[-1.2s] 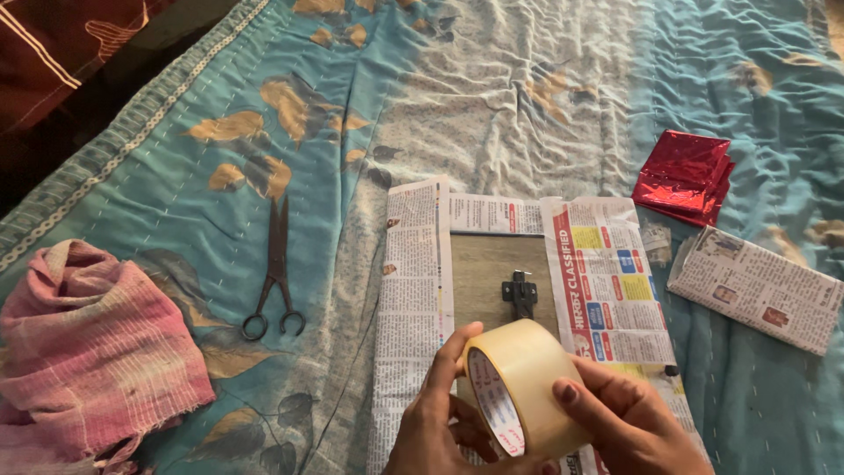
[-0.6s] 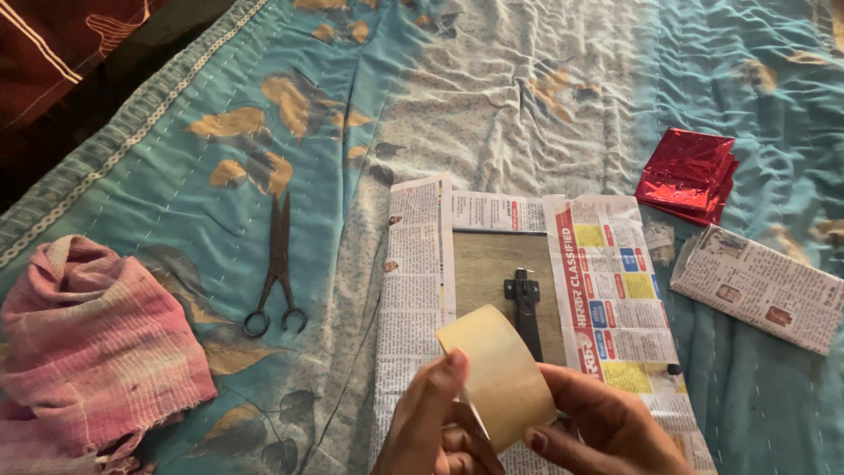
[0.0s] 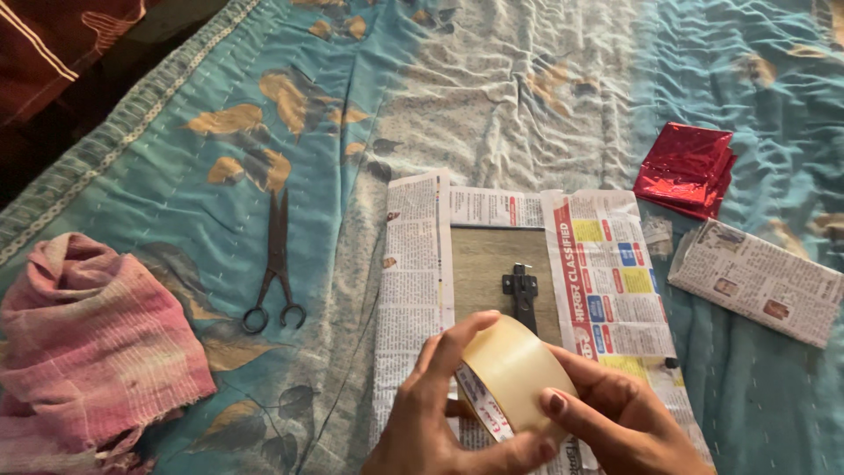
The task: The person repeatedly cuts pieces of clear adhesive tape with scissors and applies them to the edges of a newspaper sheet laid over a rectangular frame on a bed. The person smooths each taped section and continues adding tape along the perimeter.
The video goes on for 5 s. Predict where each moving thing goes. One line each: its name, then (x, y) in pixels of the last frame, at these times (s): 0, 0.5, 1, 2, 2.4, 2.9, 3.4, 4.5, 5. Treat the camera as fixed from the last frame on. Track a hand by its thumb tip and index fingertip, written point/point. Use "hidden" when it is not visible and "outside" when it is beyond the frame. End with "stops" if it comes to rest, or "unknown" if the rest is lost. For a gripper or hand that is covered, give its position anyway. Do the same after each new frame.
left hand: (543, 446)/(490, 315) (492, 350)/(480, 325) (435, 330)/(474, 323) (438, 340)/(469, 336) (440, 337)/(456, 325) (452, 328)/(458, 316) (453, 336)/(459, 318) (457, 334)/(459, 316) (462, 335)/(463, 312)
right hand: (551, 394)/(520, 353) (549, 408)/(525, 352) (574, 391)/(551, 354) (552, 425)/(520, 354) (546, 420)/(527, 362) (543, 421)/(523, 365) (549, 419)/(541, 355) (542, 428)/(524, 363) (549, 428)/(530, 361)

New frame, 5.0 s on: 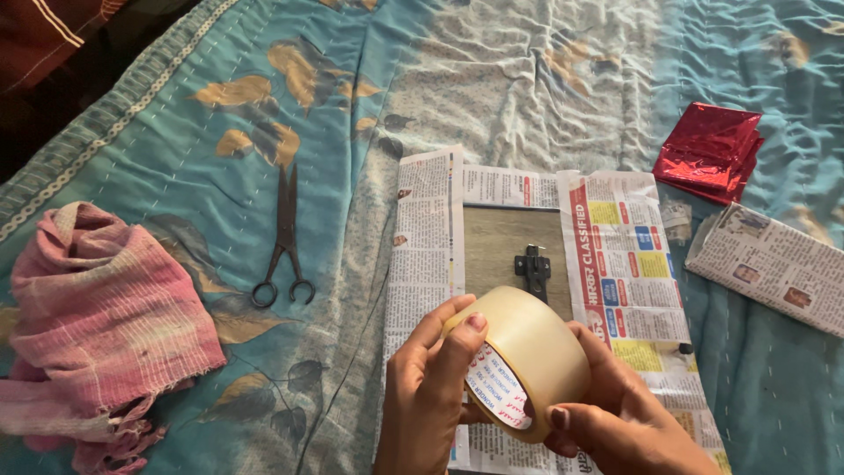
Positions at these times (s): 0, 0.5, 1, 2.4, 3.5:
roll of clear adhesive tape: (518, 363) (521, 364) (516, 366) (514, 341) (535, 381)
left hand: (474, 315)/(474, 294) (482, 314)/(479, 297) (477, 313)/(477, 302) (492, 360)/(484, 342) (516, 362)/(513, 346)
right hand: (558, 412)/(540, 345) (575, 414)/(540, 339) (556, 416)/(530, 346) (525, 387)/(522, 323) (512, 373)/(494, 260)

